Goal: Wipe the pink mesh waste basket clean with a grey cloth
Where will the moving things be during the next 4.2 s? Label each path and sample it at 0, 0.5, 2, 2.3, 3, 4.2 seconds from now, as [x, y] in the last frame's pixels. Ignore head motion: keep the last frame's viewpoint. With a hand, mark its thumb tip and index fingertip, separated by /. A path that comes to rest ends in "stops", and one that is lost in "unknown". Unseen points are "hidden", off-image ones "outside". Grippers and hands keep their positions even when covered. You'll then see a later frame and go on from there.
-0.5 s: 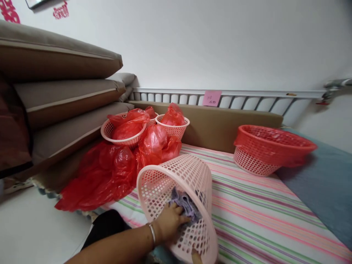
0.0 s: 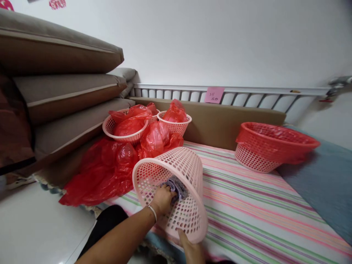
grey cloth: [177, 189] [170, 200] [169, 205] [171, 205] [170, 199] hidden
left hand: [173, 201]/[177, 197] [165, 216]/[166, 215] [167, 234]/[176, 221] [166, 228]/[171, 219] [167, 217]/[170, 212] unknown

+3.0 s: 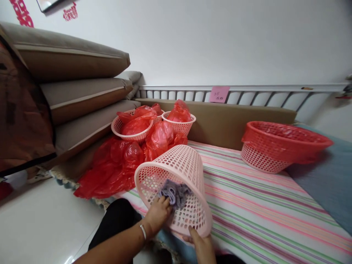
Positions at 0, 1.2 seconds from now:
right hand: [190, 223]/[189, 219] [183, 222]/[183, 218]

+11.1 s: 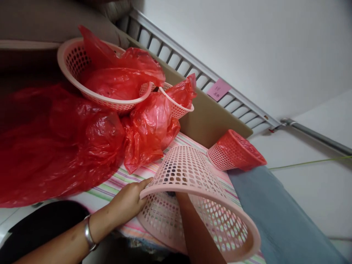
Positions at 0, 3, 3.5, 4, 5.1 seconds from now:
grey cloth: [172, 188] [154, 231] [160, 216] [166, 203] [165, 196]
left hand: [144, 197]/[159, 179] [145, 200]/[156, 185] [146, 197]/[154, 181] [156, 213]/[158, 214] [145, 201]/[152, 200]
right hand: [156, 181]/[158, 179] [161, 222]/[162, 204] unknown

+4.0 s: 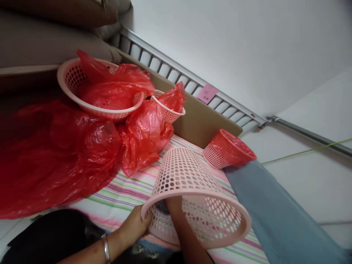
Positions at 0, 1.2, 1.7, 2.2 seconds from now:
grey cloth: [164, 204] [163, 198] [161, 218] hidden
left hand: [154, 213]/[156, 214] [143, 202]/[150, 201] [143, 205]/[152, 200] [149, 207]/[151, 190]
right hand: [165, 183]/[166, 181] [167, 182]/[166, 180] [165, 203]/[165, 193] [166, 178]/[168, 176]

